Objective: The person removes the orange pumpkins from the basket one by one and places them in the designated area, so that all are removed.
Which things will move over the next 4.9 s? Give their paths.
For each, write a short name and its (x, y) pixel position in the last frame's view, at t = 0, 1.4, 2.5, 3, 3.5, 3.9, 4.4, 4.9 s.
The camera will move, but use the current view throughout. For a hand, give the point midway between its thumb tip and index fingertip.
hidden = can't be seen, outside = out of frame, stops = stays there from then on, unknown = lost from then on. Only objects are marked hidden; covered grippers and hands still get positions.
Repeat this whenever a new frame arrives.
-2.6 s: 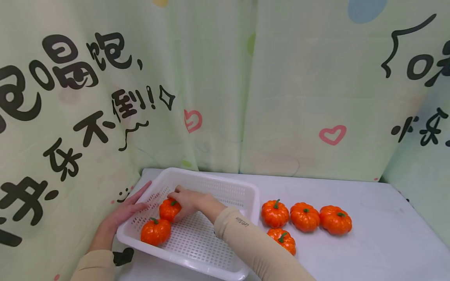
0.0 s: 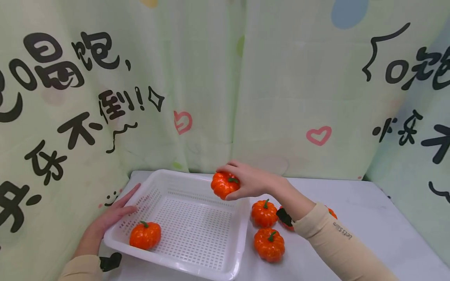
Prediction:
orange pumpkin: (225, 184) (294, 218) (303, 244) stops
right hand: (227, 185) (290, 215) (299, 242) (299, 242) (299, 243) (303, 239) (302, 222) (284, 208)

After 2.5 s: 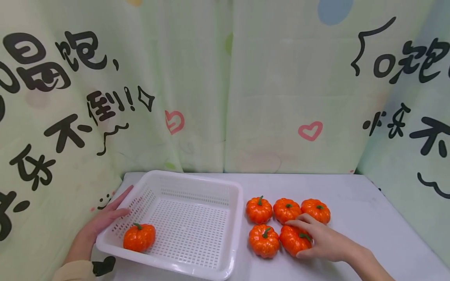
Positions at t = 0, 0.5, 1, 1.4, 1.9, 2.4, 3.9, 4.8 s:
right hand: (293, 237) (293, 238) (293, 238) (297, 234) (295, 217) (278, 205) (209, 178) (160, 201)

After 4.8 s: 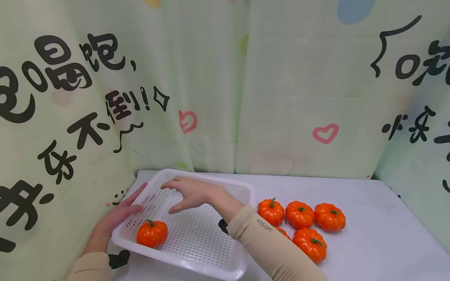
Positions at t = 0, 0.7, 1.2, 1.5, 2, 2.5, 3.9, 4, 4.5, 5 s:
orange pumpkin: (152, 234) (152, 234) (152, 234) (152, 233) (151, 233) (152, 232) (162, 230) (164, 227) (178, 211) (213, 193)
right hand: (173, 199) (164, 214) (159, 225) (160, 227) (158, 229) (158, 229) (168, 227) (171, 224) (184, 211) (218, 193)

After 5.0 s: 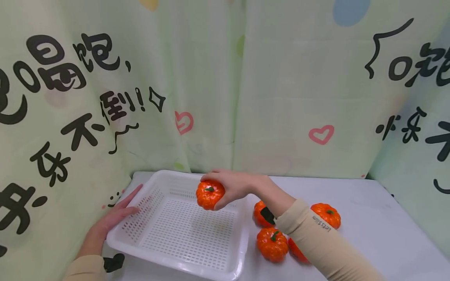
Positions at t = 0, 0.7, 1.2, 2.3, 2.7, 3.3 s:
orange pumpkin: (210, 194) (268, 189) (303, 201) (338, 240) (338, 244) (338, 245)
right hand: (215, 194) (269, 189) (304, 199) (338, 235) (338, 240) (337, 240)

